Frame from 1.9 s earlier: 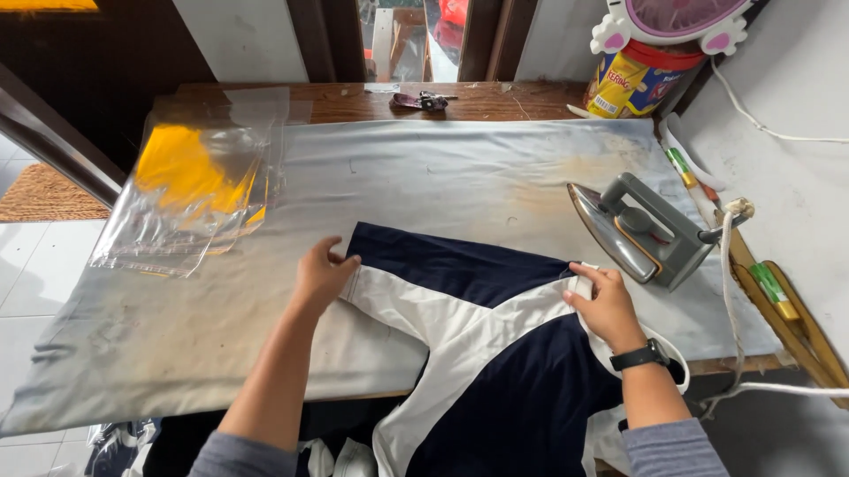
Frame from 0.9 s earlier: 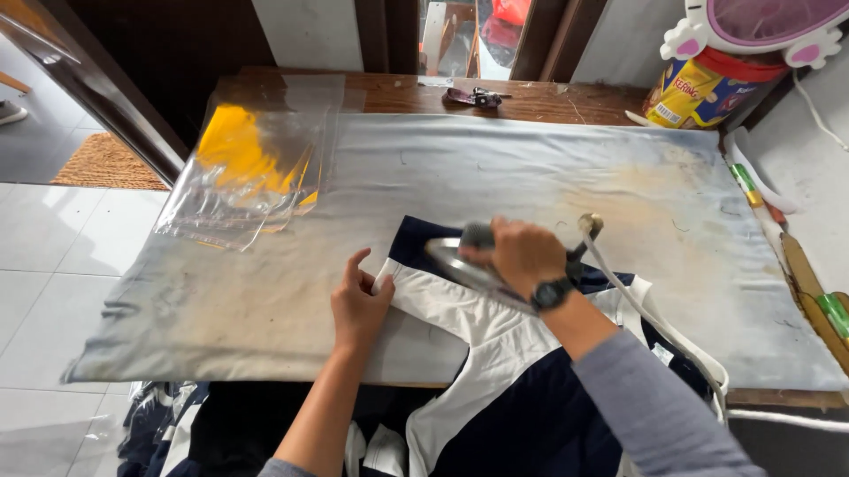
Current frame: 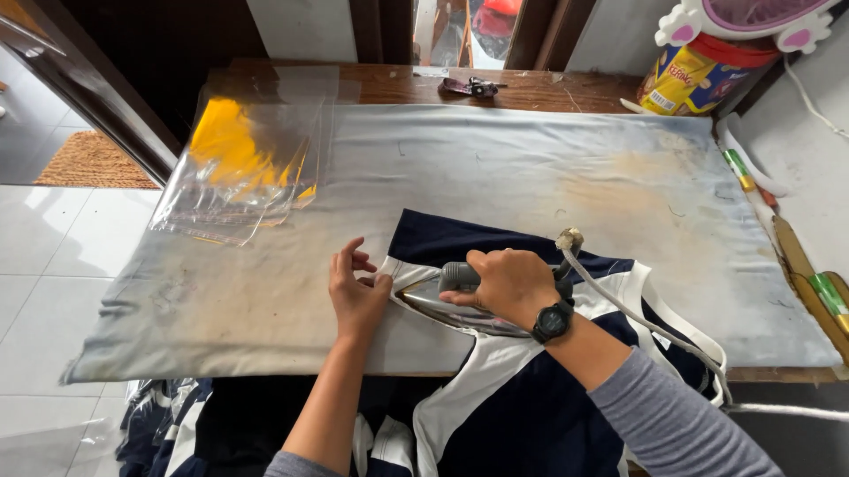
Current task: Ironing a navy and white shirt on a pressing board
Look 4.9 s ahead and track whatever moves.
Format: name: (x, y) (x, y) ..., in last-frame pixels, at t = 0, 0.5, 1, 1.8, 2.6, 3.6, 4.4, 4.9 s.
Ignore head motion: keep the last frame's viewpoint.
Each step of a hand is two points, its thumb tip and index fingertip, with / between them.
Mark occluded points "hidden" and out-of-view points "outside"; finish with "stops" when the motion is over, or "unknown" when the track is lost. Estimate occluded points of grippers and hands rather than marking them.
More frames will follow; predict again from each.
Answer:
navy and white shirt: (537, 364) (538, 368) (538, 368) (538, 368) (538, 368) (546, 372) (479, 418) (484, 384)
grey electric iron: (471, 298) (462, 288) (566, 259) (458, 278) (563, 246) (738, 254) stops
left hand: (379, 280)/(360, 242) (352, 275)/(329, 249) (354, 273)/(334, 248) (350, 271)/(328, 249) (351, 272)/(333, 250) (440, 415)/(431, 385) (354, 425)/(376, 414) (472, 394)/(463, 378)
right hand: (444, 296)/(481, 270) (428, 288)/(469, 262) (541, 265)/(568, 232) (437, 289)/(459, 249) (544, 253)/(568, 216) (533, 419)/(534, 407) (679, 427)/(682, 405) (575, 405)/(571, 396)

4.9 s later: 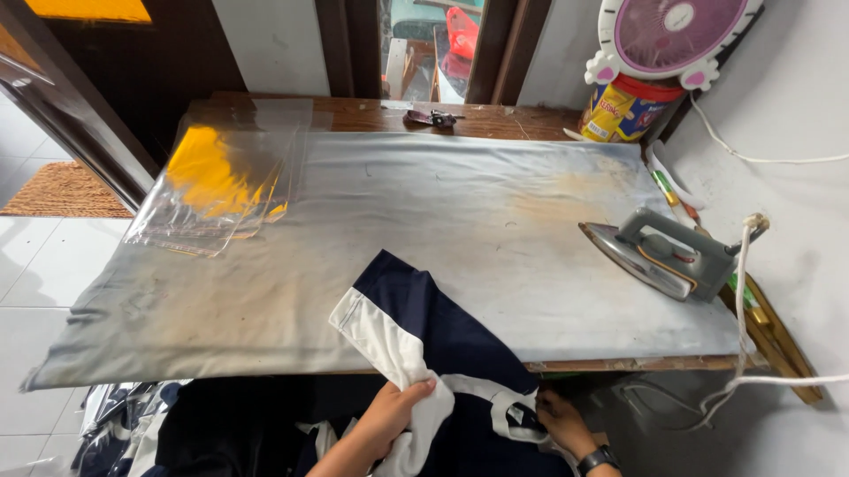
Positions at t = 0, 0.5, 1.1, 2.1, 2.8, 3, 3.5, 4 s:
navy and white shirt: (451, 391) (441, 409) (431, 238) (425, 267) (423, 271) (423, 271) (425, 276) (433, 311)
right hand: (538, 409)/(535, 401) (649, 398)/(637, 391) (608, 114)/(602, 117) (497, 175)/(504, 173) (491, 171)/(500, 132) (531, 232)/(536, 203) (535, 384)/(535, 370) (640, 418)/(655, 394)

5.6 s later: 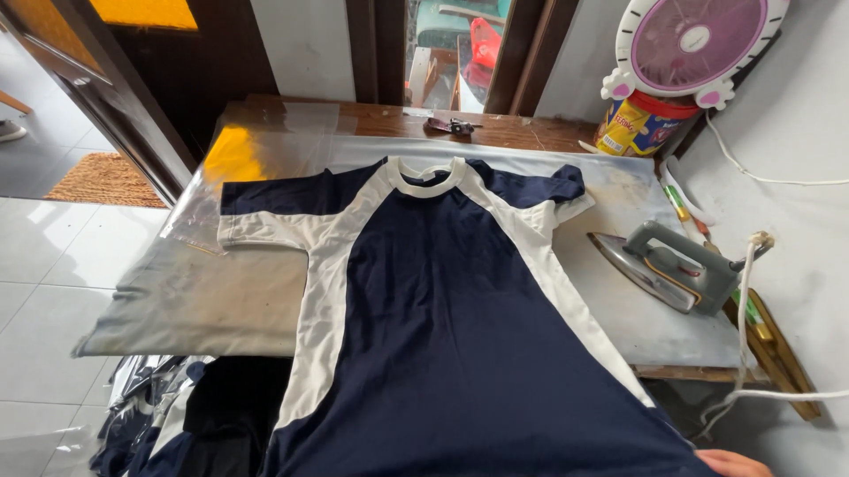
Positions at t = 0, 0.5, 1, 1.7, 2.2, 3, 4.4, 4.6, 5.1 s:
navy and white shirt: hidden hidden (447, 331) (439, 316) (438, 313) (437, 314) (418, 315) (423, 317) (416, 307)
grey electric iron: (666, 269) (666, 269) (666, 269) (666, 269) (635, 239) (514, 250) (432, 234) (409, 263) (408, 212)

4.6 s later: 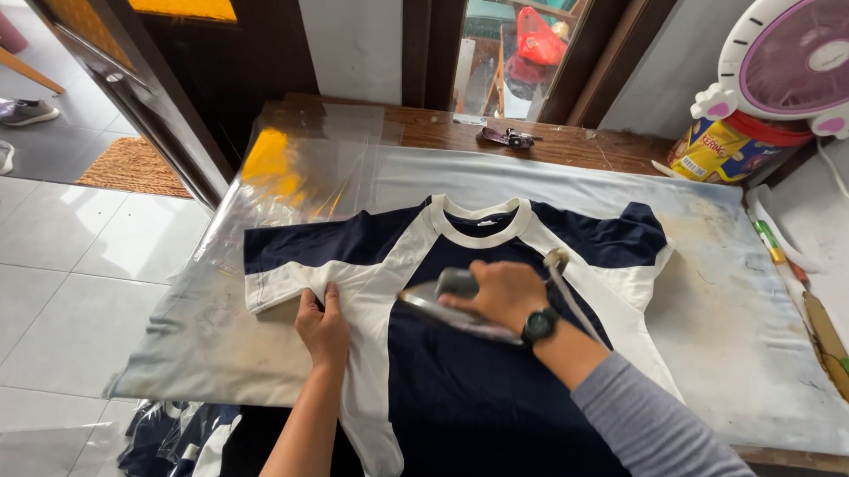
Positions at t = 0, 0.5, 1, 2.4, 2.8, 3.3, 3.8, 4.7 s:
navy and white shirt: (478, 358) (470, 345) (473, 347) (490, 371) (497, 375) (485, 355) (484, 358) (486, 350)
grey electric iron: (471, 305) (467, 241) (459, 268) (421, 333) (418, 322) (474, 268) (468, 291) (501, 370)
left hand: (330, 290)/(330, 308) (326, 292)/(327, 309) (327, 292)/(327, 309) (314, 295)/(311, 298) (304, 290)/(306, 288) (403, 320)/(388, 290) (366, 324)/(356, 301) (336, 341)/(348, 330)
right hand: (439, 306)/(481, 285) (440, 219)/(479, 220) (431, 250)/(473, 246) (388, 338)/(428, 316) (384, 321)/(425, 305) (446, 247)/(483, 248) (434, 279)/(477, 270) (476, 360)/(518, 341)

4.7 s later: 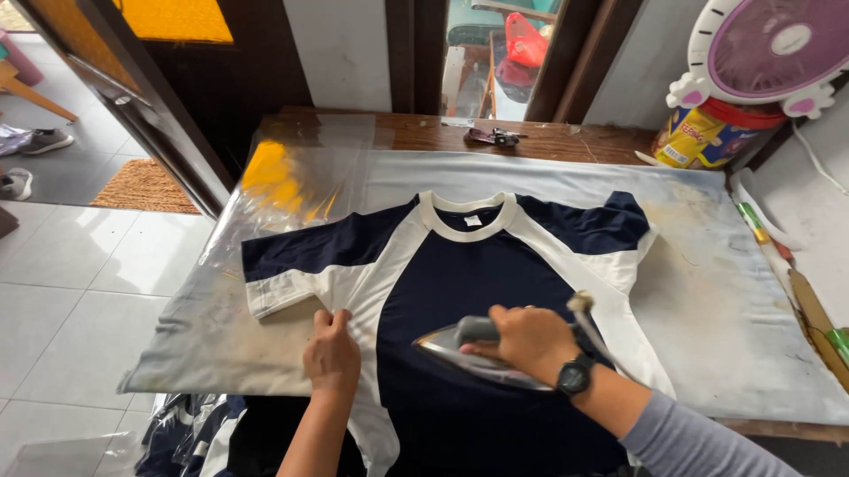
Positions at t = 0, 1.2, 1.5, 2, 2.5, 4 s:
grey electric iron: (491, 355) (598, 311) (654, 322) (578, 300) (458, 354) (618, 304)
left hand: (334, 335)/(345, 324) (419, 296)/(397, 267) (398, 321)/(379, 293) (344, 413)/(330, 405) (329, 436)/(325, 420) (417, 314)/(397, 285)
right hand: (463, 344)/(505, 326) (572, 277)/(620, 291) (624, 292)/(674, 306) (551, 273)/(598, 280) (431, 355)/(470, 325) (584, 281)/(630, 294)

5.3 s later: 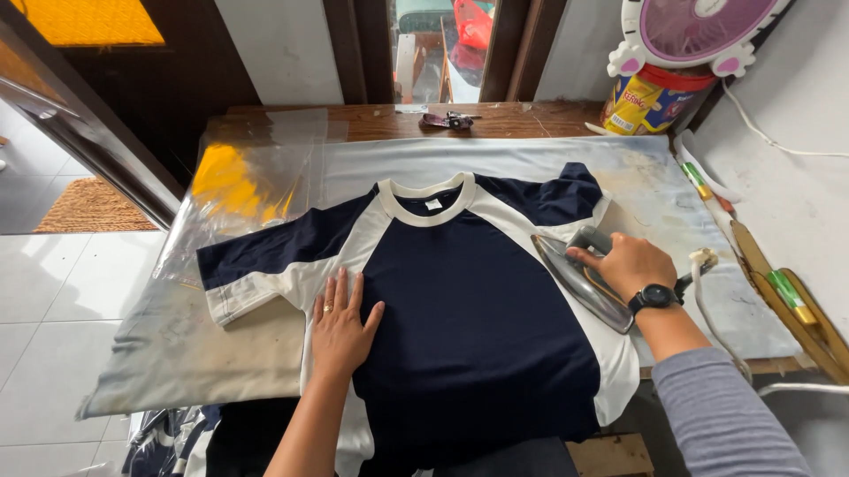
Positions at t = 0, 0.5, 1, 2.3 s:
grey electric iron: (590, 278) (524, 239) (552, 275) (384, 314)
left hand: (384, 303)/(359, 275) (372, 308)/(349, 276) (370, 307)/(349, 276) (313, 405)/(304, 401)
right hand: (561, 252)/(609, 260) (494, 214)/(538, 219) (523, 242)/(568, 257) (347, 316)/(388, 291)

